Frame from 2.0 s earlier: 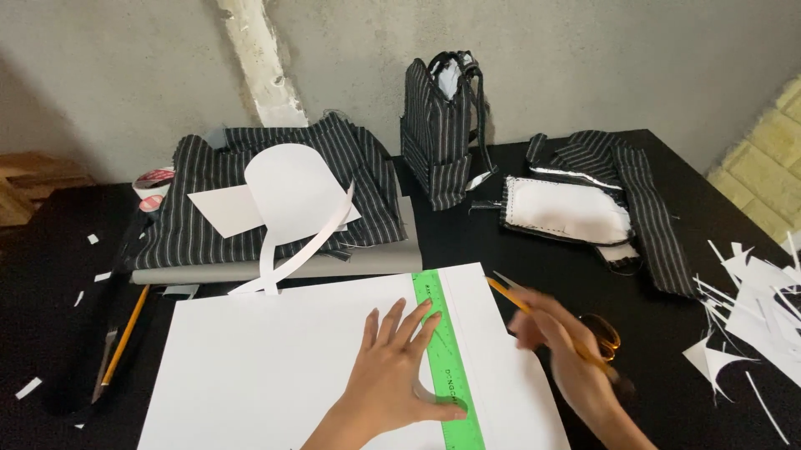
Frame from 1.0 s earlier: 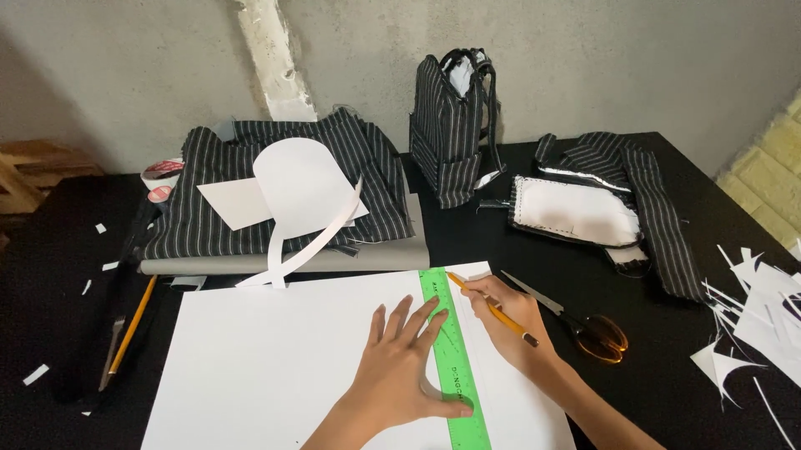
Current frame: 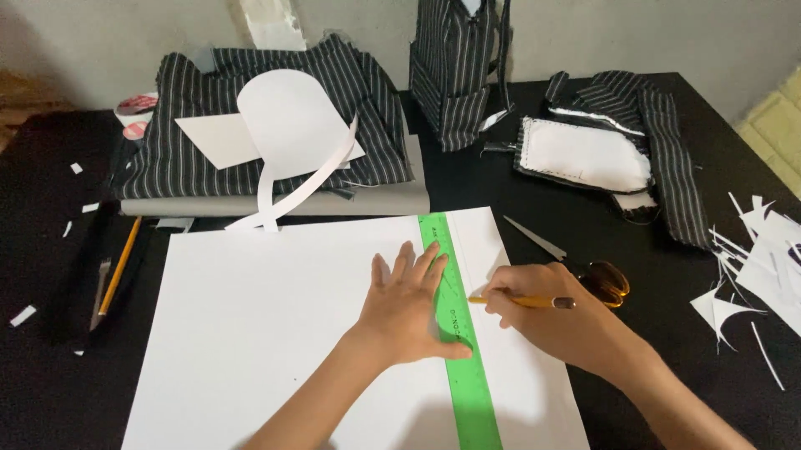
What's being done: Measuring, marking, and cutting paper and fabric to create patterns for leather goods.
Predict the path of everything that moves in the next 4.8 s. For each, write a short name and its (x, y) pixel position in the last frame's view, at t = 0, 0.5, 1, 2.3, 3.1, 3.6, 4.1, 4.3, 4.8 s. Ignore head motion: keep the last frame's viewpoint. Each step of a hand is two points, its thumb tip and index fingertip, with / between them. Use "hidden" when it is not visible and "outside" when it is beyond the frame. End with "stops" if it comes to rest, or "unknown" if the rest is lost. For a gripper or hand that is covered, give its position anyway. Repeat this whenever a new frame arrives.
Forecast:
green plastic ruler: (457, 328) (461, 348) (464, 354) (444, 332) (347, 272) (198, 236) (142, 309) (97, 312) (97, 312)
yellow pencil with dark end: (521, 301) (575, 409) outside (573, 315) (790, 274) outside (800, 86) (735, 88) (579, 139)
large white paper sheet: (348, 335) (348, 335) (348, 335) (350, 330) (524, 280) (645, 145) (582, 40) (464, 65) (385, 148)
left hand: (470, 356)/(442, 259) (469, 356)/(441, 258) (470, 355)/(442, 258) (442, 277)/(414, 235) (221, 183)/(210, 160) (24, 231)/(6, 219) (9, 319)/outside (143, 248)/(144, 234) (201, 222)/(186, 221)
right hand: (501, 307)/(515, 323) (528, 402)/(544, 439) outside (523, 321)/(560, 305) (698, 262)/(764, 262) outside (764, 65)/(795, 34) (673, 129)/(656, 78) (532, 130)/(565, 135)

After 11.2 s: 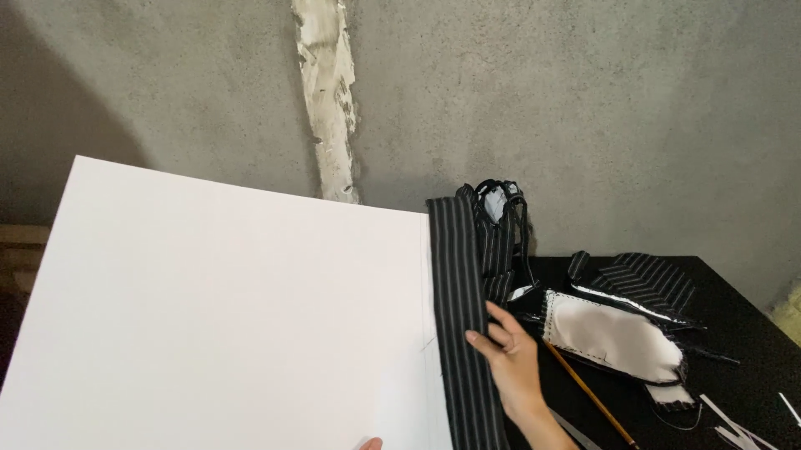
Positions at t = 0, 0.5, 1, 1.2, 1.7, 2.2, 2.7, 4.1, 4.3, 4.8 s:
large white paper sheet: hidden hidden (407, 368) (408, 376) (405, 376) (431, 424) (463, 434) (455, 393) (461, 395) (382, 425)
long pinstriped fabric strip: (463, 328) (618, 254) (640, 249) (617, 261) (581, 304) (478, 436) outside (402, 430) (398, 431) (469, 428)
right hand: (468, 339)/(486, 302) (615, 282)/(645, 258) (636, 281)/(669, 260) (622, 282)/(652, 257) (583, 310)/(590, 257) (477, 401)/(475, 341) outside/(397, 444) outside outside outside

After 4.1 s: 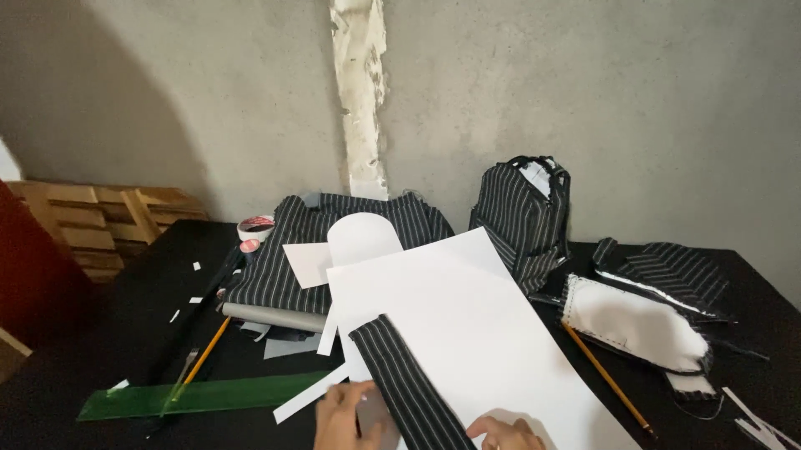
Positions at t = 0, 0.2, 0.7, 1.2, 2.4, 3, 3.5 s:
large white paper sheet: (469, 363) (475, 364) (399, 384) (383, 387) stops
long pinstriped fabric strip: (416, 394) (412, 395) (482, 400) (476, 417) (494, 419) (493, 425) (491, 429)
left hand: (375, 425)/(375, 383) (372, 402)/(368, 373) (320, 400)/(317, 347) (441, 440)/(438, 391) outside/(495, 445) outside outside
right hand: outside/(468, 440) outside/(467, 446) (508, 430)/(516, 425) outside/(497, 437) outside outside outside

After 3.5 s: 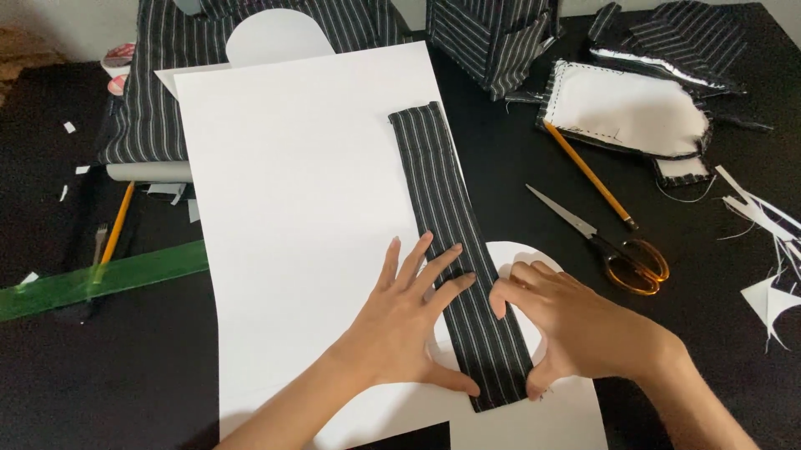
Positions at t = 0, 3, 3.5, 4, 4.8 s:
yellow pencil with dark end: (591, 175) (591, 175) (591, 175) (591, 175) (599, 98)
long pinstriped fabric strip: (458, 254) (440, 172) stops
left hand: (477, 397)/(475, 277) (471, 227)/(443, 154) (471, 234)/(444, 154) (463, 211)/(448, 155) (472, 221)/(450, 156)

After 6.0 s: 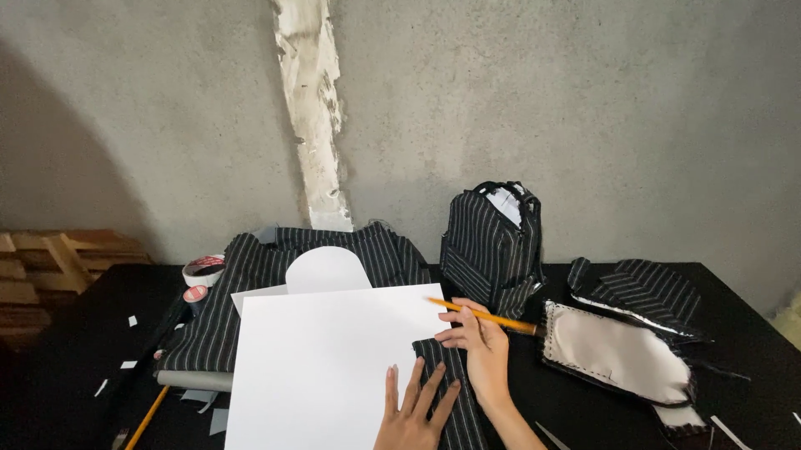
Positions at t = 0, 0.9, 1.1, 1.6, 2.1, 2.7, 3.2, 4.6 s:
yellow pencil with dark end: (486, 316) (460, 315) (458, 315) (458, 316) (504, 317) (473, 317) (445, 294) (444, 309)
left hand: (466, 421)/(458, 381) outside/(457, 381) outside/(457, 382) outside/(457, 382) outside/(457, 384) outside/(457, 382) (478, 444)/(458, 380) (459, 404)/(460, 381)
right hand: (465, 310)/(451, 302) (437, 327)/(430, 325) (437, 328)/(429, 329) (438, 327)/(431, 327) (479, 296)/(472, 283) (465, 312)/(444, 316) (444, 338)/(430, 278) (434, 318)/(428, 289)

